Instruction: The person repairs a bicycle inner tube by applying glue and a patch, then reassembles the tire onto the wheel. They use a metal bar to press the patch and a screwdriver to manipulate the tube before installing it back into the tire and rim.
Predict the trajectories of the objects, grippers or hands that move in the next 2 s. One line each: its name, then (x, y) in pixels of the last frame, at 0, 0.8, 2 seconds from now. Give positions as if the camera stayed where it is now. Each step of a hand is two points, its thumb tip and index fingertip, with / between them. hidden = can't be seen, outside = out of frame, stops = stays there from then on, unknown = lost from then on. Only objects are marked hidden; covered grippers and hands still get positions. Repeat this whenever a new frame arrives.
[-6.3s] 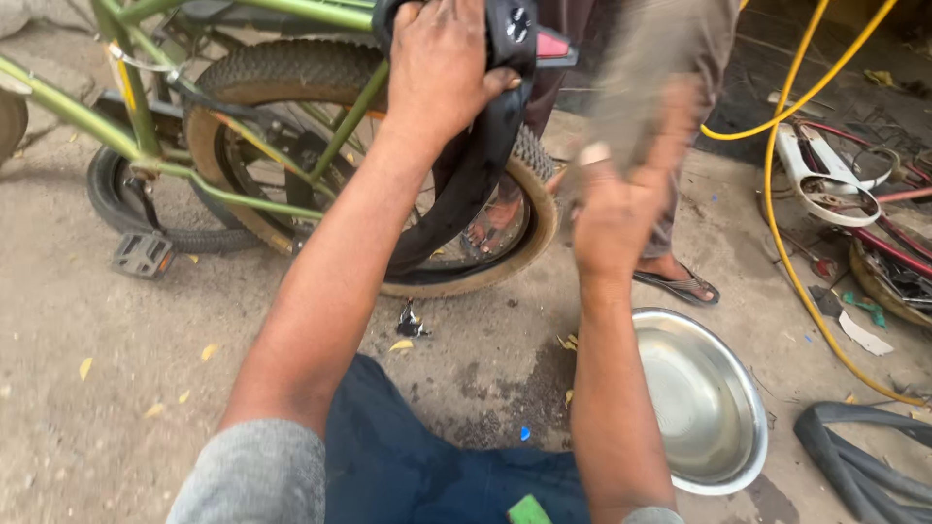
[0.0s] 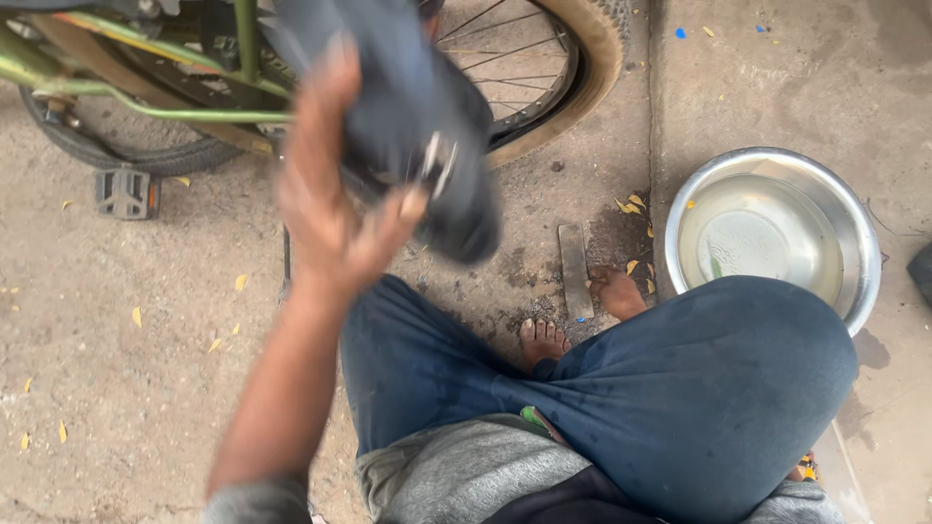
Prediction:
black rubber inner tube: (408, 131) (354, 213) (363, 186)
bicycle wheel with knobby tire: (495, 65) (386, 91) (373, 64)
left hand: (421, 188)/(356, 101) (441, 219)/(421, 183) (508, 205)/(492, 170)
right hand: (585, 272)/(584, 269) (592, 23)/(581, 15) (562, 39)/(584, 5)

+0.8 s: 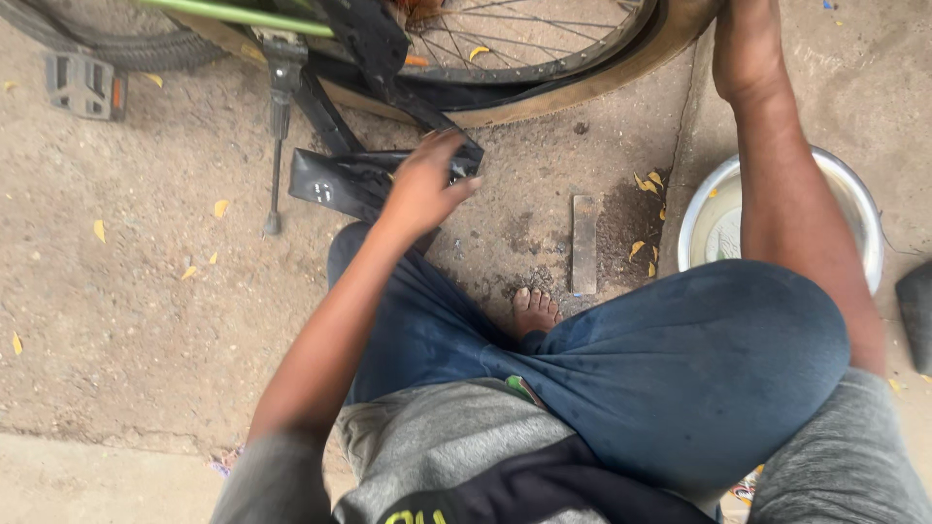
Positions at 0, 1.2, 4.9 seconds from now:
black rubber inner tube: (382, 167) (396, 140) (396, 140)
bicycle wheel with knobby tire: (502, 51) (483, 2) (547, 3)
left hand: (473, 184)/(455, 136) (537, 171)/(527, 127) unknown
right hand: outside outside (689, 44)/outside

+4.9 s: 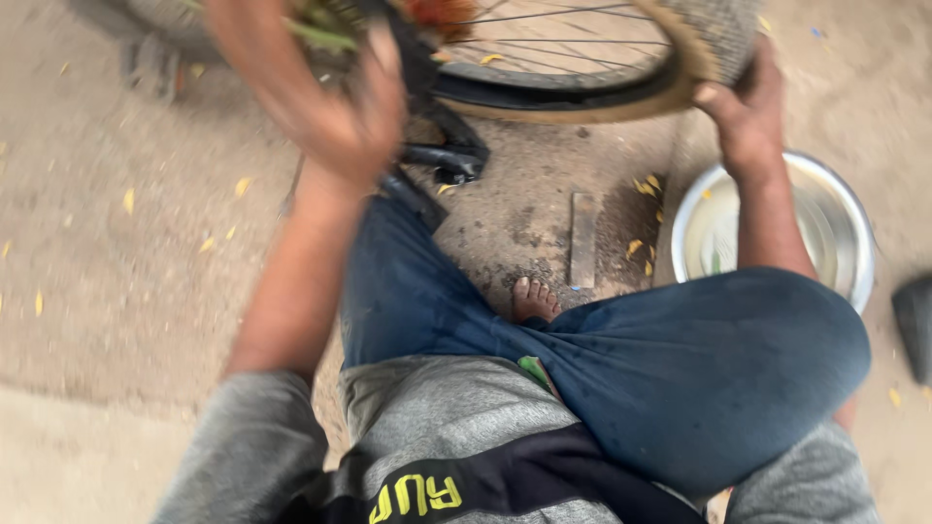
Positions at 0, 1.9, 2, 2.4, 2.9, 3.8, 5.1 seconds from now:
bicycle wheel with knobby tire: (568, 51) (543, 42) (563, 45) (558, 45) (569, 57) (583, 40) (602, 47)
right hand: (697, 89)/(718, 36) (780, 114)/(696, 94) (773, 121)/(690, 101) (760, 124)/(697, 102) (760, 122)/(694, 91) (710, 112)/(726, 98) (655, 122)/(744, 39)

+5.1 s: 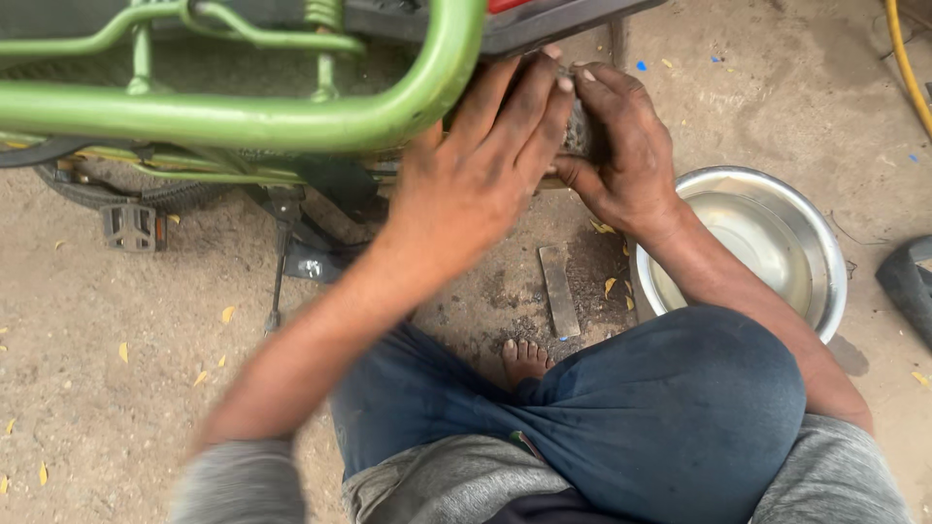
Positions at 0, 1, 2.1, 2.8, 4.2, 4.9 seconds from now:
bicycle wheel with knobby tire: (466, 124) (508, 123) (495, 132) (497, 134) (519, 138) (490, 136)
left hand: (533, 165)/(541, 113) (546, 121)/(549, 97) (546, 132)/(548, 102) (549, 128)/(551, 103) (545, 136)/(552, 120) (541, 125)/(541, 119)
right hand: (545, 164)/(582, 85) (592, 143)/(601, 114) (586, 126)/(581, 112) (593, 147)/(592, 121) (592, 132)/(596, 132) (584, 143)/(585, 127)

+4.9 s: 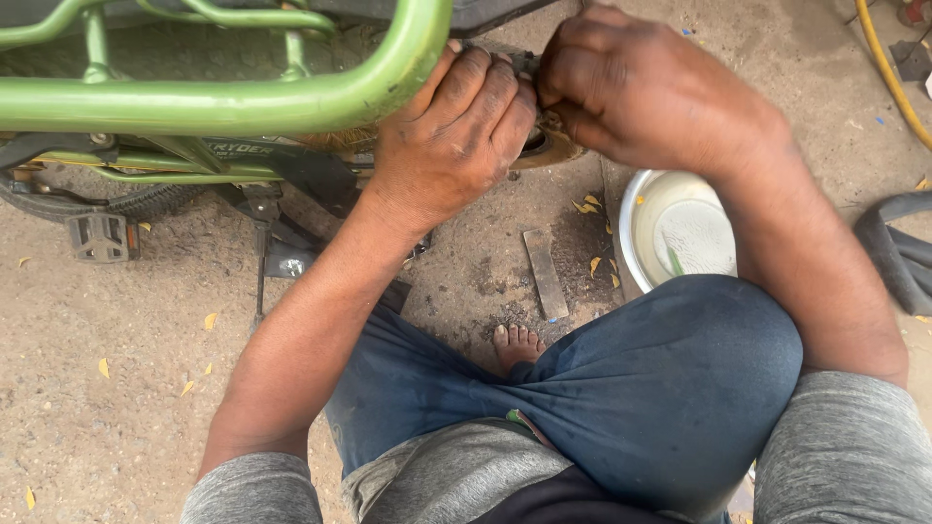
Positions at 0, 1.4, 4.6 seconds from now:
bicycle wheel with knobby tire: (459, 109) (411, 135) (425, 142)
left hand: (511, 97)/(510, 90) (510, 127)/(529, 88) (457, 219)/(404, 158)
right hand: (554, 114)/(555, 97) outside outside

